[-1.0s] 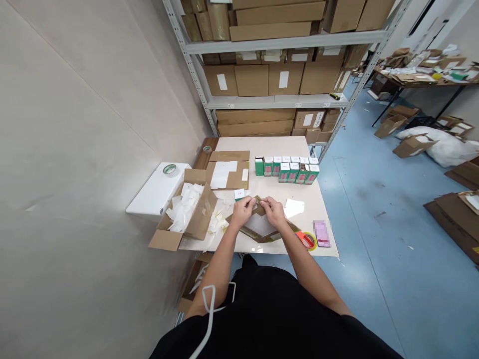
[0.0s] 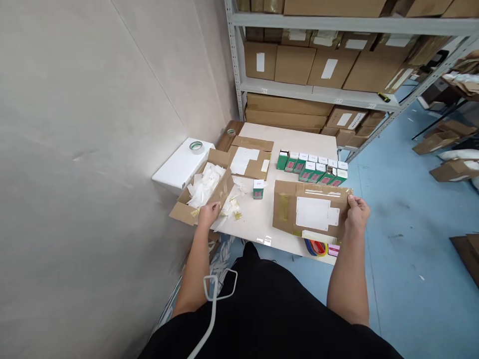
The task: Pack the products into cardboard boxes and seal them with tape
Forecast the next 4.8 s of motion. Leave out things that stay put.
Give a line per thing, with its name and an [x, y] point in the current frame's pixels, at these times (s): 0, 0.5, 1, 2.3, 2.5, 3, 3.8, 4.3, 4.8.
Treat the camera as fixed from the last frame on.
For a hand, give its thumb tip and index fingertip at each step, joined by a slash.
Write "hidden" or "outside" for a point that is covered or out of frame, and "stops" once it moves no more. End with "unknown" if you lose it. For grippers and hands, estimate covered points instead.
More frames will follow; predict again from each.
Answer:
small cardboard box with white labels: [311, 211] [291, 216] [271, 202] [293, 210] [291, 208] [294, 210] [287, 207] [323, 204] [294, 198]
strip of yellowish used tape: [242, 197] [229, 197] [230, 205] stops
wide piece of yellowish used tape: [284, 207] [284, 207] [284, 207] [284, 207] [292, 183] [297, 181] [284, 181] [224, 178] [234, 205]
left hand: [221, 204]/[221, 207] [241, 206]/[242, 208] [242, 209]/[238, 211] [286, 189]/[281, 187] [299, 195]/[288, 195] [301, 187]/[293, 195] [294, 187]/[284, 191] [227, 177]/[226, 184] [241, 206]/[236, 210]
right hand: [349, 193]/[350, 198] [315, 197]/[317, 201] [291, 185]/[292, 189] [300, 193]/[298, 195] [305, 191]/[302, 190] [311, 187]/[304, 185] [308, 183]/[305, 182] [349, 186]/[349, 188] [317, 183]/[317, 184]

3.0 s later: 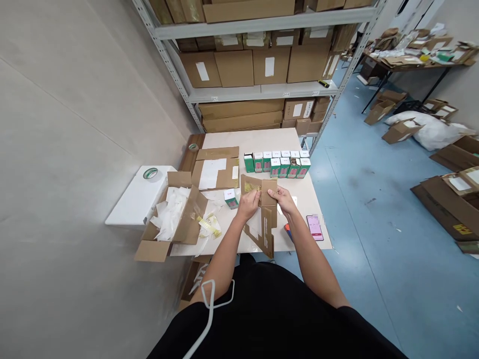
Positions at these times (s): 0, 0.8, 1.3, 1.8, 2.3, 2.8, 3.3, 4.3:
small cardboard box with white labels: [260, 216] [254, 215] [289, 199] [263, 201] [256, 207] [259, 206] [253, 208] [252, 204]
wide piece of yellowish used tape: [254, 187] [246, 189] [189, 202] [213, 224] stops
left hand: [261, 192]/[258, 201] [256, 192]/[248, 199] [188, 201]/[190, 208] [219, 223]/[214, 228] [226, 204]/[228, 204] [245, 198]/[246, 196] [259, 200]/[259, 193] [263, 194]/[258, 198]
right hand: [268, 190]/[265, 188] [265, 186]/[265, 185] [306, 177]/[308, 178] [278, 182]/[280, 181] [271, 186]/[271, 186] [282, 192]/[296, 180] [266, 197]/[263, 199] [268, 192]/[265, 196]

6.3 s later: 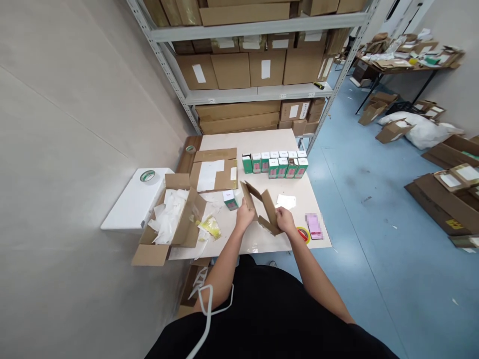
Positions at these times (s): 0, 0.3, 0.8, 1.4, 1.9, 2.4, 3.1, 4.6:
small cardboard box with white labels: [260, 208] [262, 215] [259, 213] [256, 217] [254, 219] stops
orange and blue tape dispenser: [302, 235] [302, 235] [302, 235] [302, 235] [302, 235] [302, 235] [302, 235] [298, 215]
left hand: [253, 208]/[247, 196] [246, 218]/[249, 205] [241, 219]/[246, 208] [241, 209]/[242, 200] [240, 223]/[235, 209] [239, 222]/[240, 210] [243, 222]/[243, 214] [249, 215]/[239, 212]
right hand: [277, 211]/[273, 214] [277, 214]/[276, 217] [270, 218]/[275, 207] [273, 214]/[273, 212] [271, 216]/[269, 211] [263, 235]/[263, 222] [264, 216]/[269, 205] [296, 225]/[296, 222]

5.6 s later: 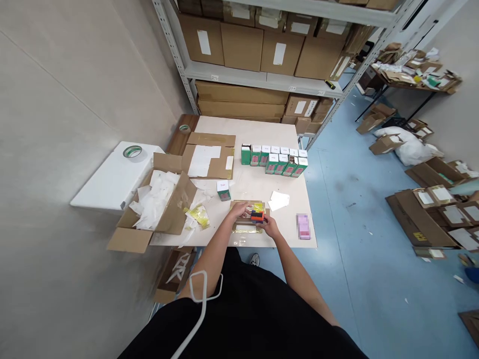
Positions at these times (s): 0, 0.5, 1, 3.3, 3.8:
orange and blue tape dispenser: [257, 212] [256, 214] [250, 209] [276, 207] [284, 211]
left hand: [251, 199]/[252, 206] [251, 202]/[250, 198] [226, 202]/[226, 198] [237, 218]/[234, 202] [236, 218]/[235, 202]
right hand: [256, 223]/[257, 217] [255, 225]/[255, 218] [254, 213]/[254, 206] [275, 209]/[280, 208] [285, 212]/[289, 211]

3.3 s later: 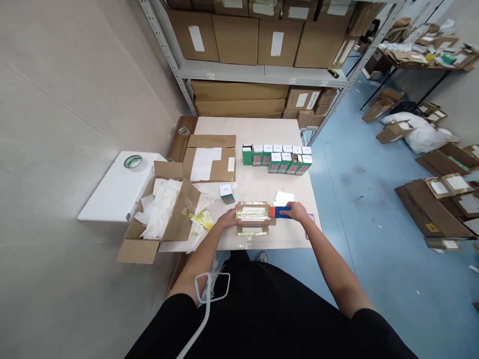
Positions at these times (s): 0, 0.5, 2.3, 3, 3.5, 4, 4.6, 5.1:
small cardboard box with white labels: [253, 217] [253, 217] [253, 218] [257, 202] [255, 219] [260, 210] [257, 213] [260, 216]
orange and blue tape dispenser: [281, 210] [289, 213] [292, 232] stops
left hand: [241, 222]/[238, 205] [241, 222]/[239, 205] [244, 212]/[239, 211] [230, 201]/[233, 199] [239, 215]/[236, 207] [237, 217]/[236, 212] [246, 227]/[247, 215] [249, 231]/[248, 233]
right hand: [280, 212]/[285, 210] [290, 214]/[295, 213] [263, 213]/[268, 215] [278, 209]/[277, 210] [271, 216]/[277, 211] [277, 221]/[280, 217] [264, 229]/[264, 216] [268, 229]/[266, 221]

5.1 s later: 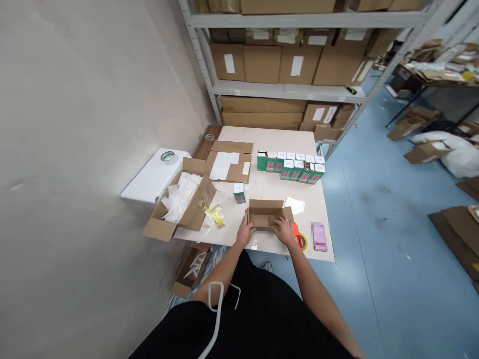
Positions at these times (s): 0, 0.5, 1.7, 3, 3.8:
small cardboard box with white labels: [267, 215] [235, 228] [200, 237] [196, 238] [241, 210]
piece of white packing paper: hidden hidden [185, 206] [174, 192] [237, 215]
left hand: [255, 229]/[254, 231] [228, 249]/[228, 250] [199, 262]/[199, 260] [191, 259]/[192, 260] [231, 229]/[231, 229]
right hand: [274, 229]/[273, 223] [238, 221]/[236, 216] [187, 212]/[187, 215] [177, 204]/[168, 193] [245, 215]/[240, 212]

